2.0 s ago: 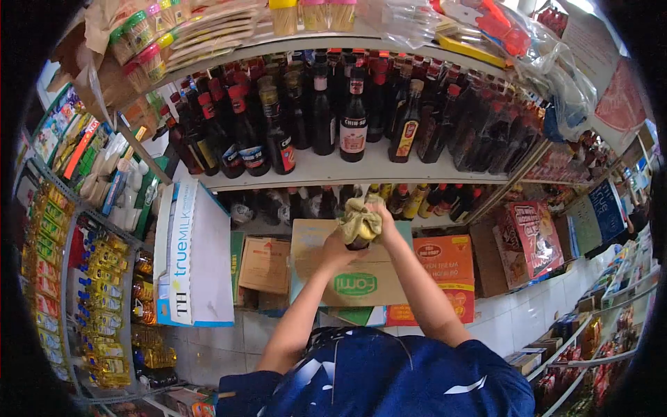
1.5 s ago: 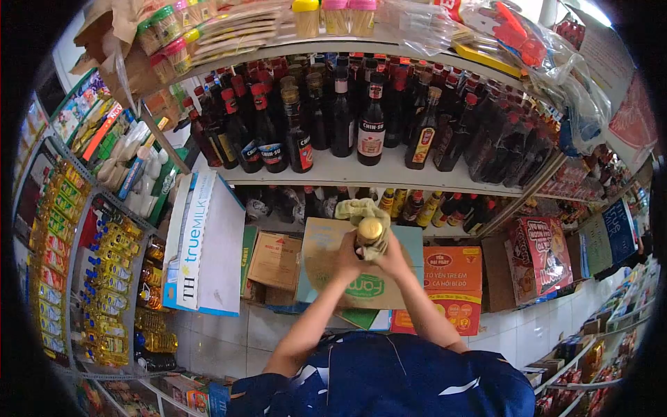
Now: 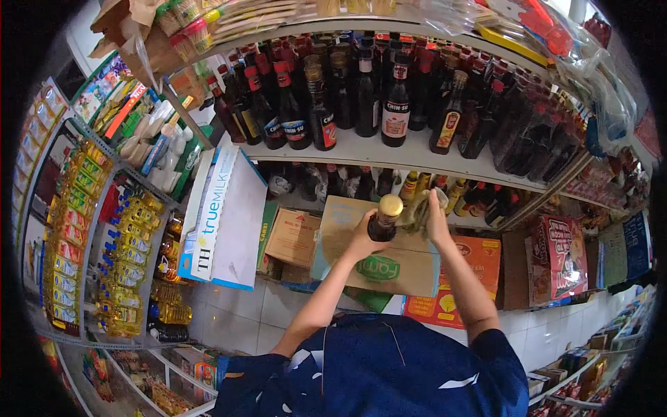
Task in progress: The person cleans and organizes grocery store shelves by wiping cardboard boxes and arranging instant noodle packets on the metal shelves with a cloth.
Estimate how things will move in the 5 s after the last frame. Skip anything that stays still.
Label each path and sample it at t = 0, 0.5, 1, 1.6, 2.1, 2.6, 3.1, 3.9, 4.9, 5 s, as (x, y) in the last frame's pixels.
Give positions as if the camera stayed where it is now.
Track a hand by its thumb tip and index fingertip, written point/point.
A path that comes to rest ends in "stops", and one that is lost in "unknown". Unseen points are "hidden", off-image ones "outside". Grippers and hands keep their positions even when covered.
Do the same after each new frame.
dark sauce bottle with gold cap: (384, 222) (365, 224) (376, 226) (387, 229) (387, 222) (394, 222) (395, 226) (386, 239) (375, 263) (371, 263)
olive-green wiping cloth: (422, 212) (380, 211) (384, 187) (386, 213) (385, 224) (385, 218) (385, 224) (401, 239) (396, 250) (392, 245)
left hand: (393, 245)/(378, 211) (393, 248)/(384, 219) (386, 245)/(387, 215) (382, 252)/(391, 221) (385, 248)/(390, 215) (390, 244)/(395, 213) (383, 252)/(390, 232) (396, 230)/(392, 223) (367, 271)/(366, 262) (367, 272)/(366, 263)
right hand: (433, 191)/(421, 195) (366, 227)/(374, 208) (373, 201)/(375, 197) (383, 201)/(375, 204) (393, 218)/(403, 202) (379, 233)/(406, 212) (383, 225)/(411, 211) (400, 231)/(403, 224) (402, 245)/(400, 244) (399, 242)/(397, 240)

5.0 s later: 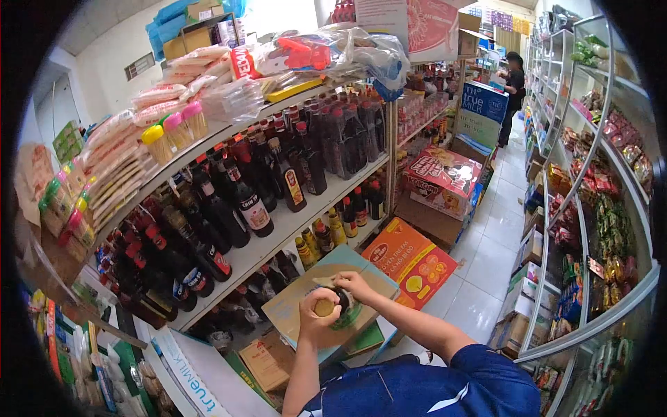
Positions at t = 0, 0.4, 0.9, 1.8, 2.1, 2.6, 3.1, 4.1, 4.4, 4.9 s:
dark sauce bottle with gold cap: (336, 305) (334, 311) (333, 301) (345, 299) (350, 296) (348, 292) (350, 298) (349, 289) (340, 290) (330, 291)
olive-green wiping cloth: (335, 287) (326, 289) (342, 291) (354, 283) (357, 286) (364, 295) (365, 300) (362, 288) (356, 289) (348, 290)
left hand: (340, 307)/(332, 302) (346, 313)/(340, 307) (345, 304)/(318, 285) (357, 308)/(349, 281) (362, 293)/(351, 282) (355, 289)/(347, 280) (356, 304)/(354, 292) (355, 279)/(343, 272) (342, 281)/(331, 269) (321, 275)/(306, 274)
right hand: (336, 279)/(333, 280) (328, 293)/(325, 289) (331, 280)/(334, 284) (346, 279)/(345, 279) (343, 279)/(343, 277) (353, 275)/(350, 277) (362, 283)/(357, 278) (361, 273)/(360, 274) (356, 277)/(355, 275) (346, 277)/(347, 277)

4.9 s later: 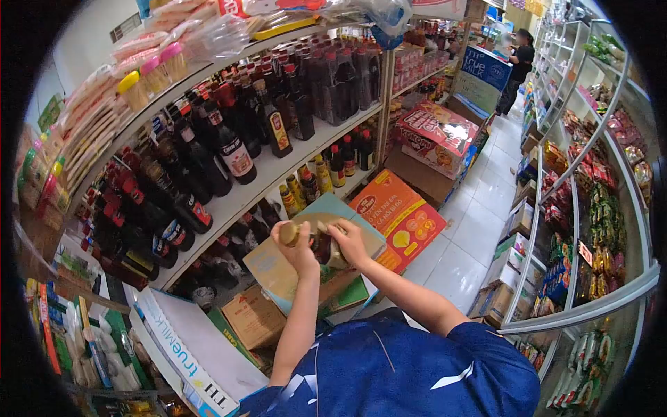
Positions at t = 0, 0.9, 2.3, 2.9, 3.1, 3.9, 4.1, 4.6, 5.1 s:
dark sauce bottle with gold cap: (313, 242) (306, 242) (286, 262) (294, 270) (294, 272) (278, 281) (279, 274) (301, 262) (222, 189)
olive-green wiping cloth: (332, 241) (322, 254) (299, 249) (326, 273) (311, 271) (300, 248) (311, 244) (328, 251) (326, 264)
left hand: (304, 223)/(287, 222) (301, 233)/(290, 230) (275, 268)/(262, 250) (271, 254)/(256, 251) (291, 266)/(273, 249) (218, 328)/(222, 282) (239, 327)/(232, 281) (283, 300)/(266, 255) (200, 150)/(196, 152)
right hand: (331, 227)/(332, 227) (315, 237)/(315, 234) (302, 246)/(302, 245) (311, 253)/(310, 252) (288, 244)/(285, 248) (312, 240)/(292, 241) (318, 235)/(297, 237) (323, 232)/(309, 238) (328, 272)/(329, 259)

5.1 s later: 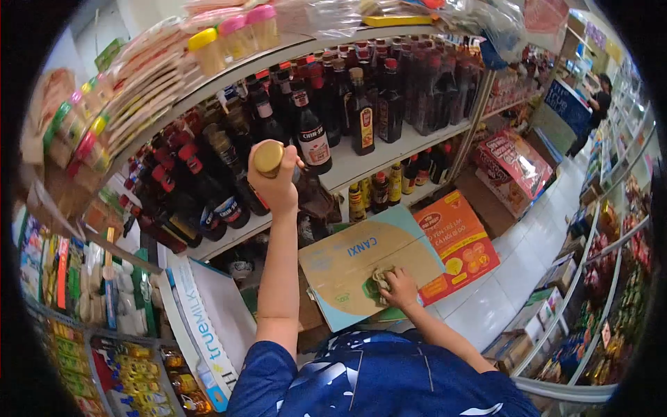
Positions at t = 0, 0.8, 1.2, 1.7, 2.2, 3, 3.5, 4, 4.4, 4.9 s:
dark sauce bottle with gold cap: (300, 188) (287, 169) (288, 167) (285, 168) (290, 167) (290, 167) (290, 167) hidden hidden hidden
olive-green wiping cloth: (382, 281) (382, 282) (381, 282) (384, 281) (389, 276) (371, 264) (407, 260) (536, 203) (580, 201) (627, 200)
left hand: (288, 145)/(282, 146) (277, 121)/(268, 126) (280, 114)/(269, 119) (280, 131)/(250, 126) (391, 284)/(388, 264) (373, 268)/(360, 255) (407, 261)/(392, 253) (533, 205)/(532, 197) (578, 202)/(579, 197) (626, 199)/(627, 194)
right hand: (381, 290)/(387, 277) (381, 290)/(384, 276) (381, 289)/(384, 275) (382, 290)/(387, 277) (381, 283)/(388, 268) (474, 295)/(468, 294) (510, 287)/(505, 286) (554, 247)/(551, 247) (586, 238)/(584, 239) (619, 248)/(619, 248)

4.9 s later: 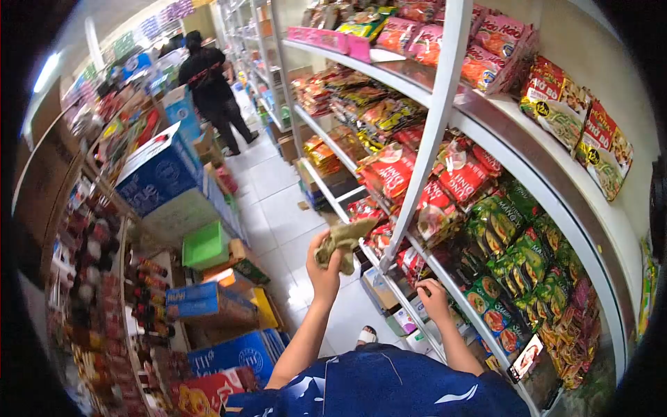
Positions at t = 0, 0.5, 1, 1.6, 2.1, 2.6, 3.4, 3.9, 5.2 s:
olive-green wiping cloth: (340, 243) (446, 102) (421, 170) (415, 74) (405, 97) (451, 263) (492, 292) (492, 299) (489, 289)
left hand: (337, 251)/(326, 233) (445, 119)/(450, 105) (426, 188)/(422, 179) (411, 65)/(409, 56) (396, 98)/(398, 93) (440, 273)/(465, 252) (418, 279)/(444, 263) (319, 306)/(336, 315) (384, 268)/(391, 269)
right hand: (419, 290)/(419, 287) (437, 258)/(436, 256) (441, 244)/(442, 240) (521, 326)/(529, 334) (494, 313)/(502, 315) (451, 260)/(461, 261) (479, 296)/(486, 294) (480, 308)/(484, 304) (484, 295)/(494, 288)

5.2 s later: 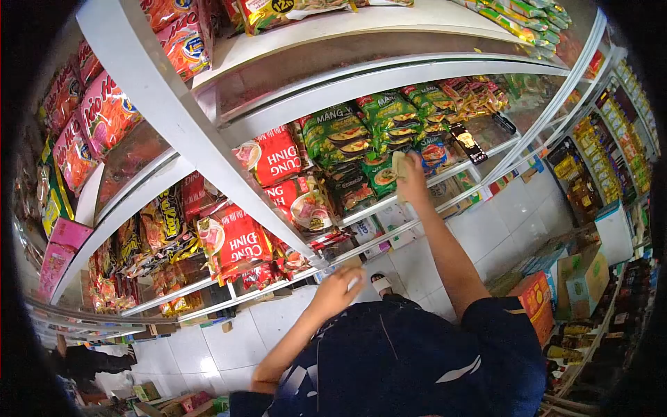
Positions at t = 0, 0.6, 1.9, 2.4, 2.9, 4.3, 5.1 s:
olive-green wiping cloth: (400, 167) (399, 169) (352, 194) (391, 170) (424, 164) (370, 195) (175, 110)
left hand: (363, 285)/(363, 276) (353, 260)/(349, 236) (360, 246)/(348, 222) (352, 245)/(348, 224) (358, 248)/(348, 224) (357, 246)/(348, 224) (231, 125)/(229, 100)
right hand: (403, 174)/(402, 161) (400, 181)/(396, 170) (358, 204)/(348, 194) (394, 179)/(384, 164) (424, 176)/(414, 163) (378, 206)/(369, 193) (269, 238)/(274, 204)

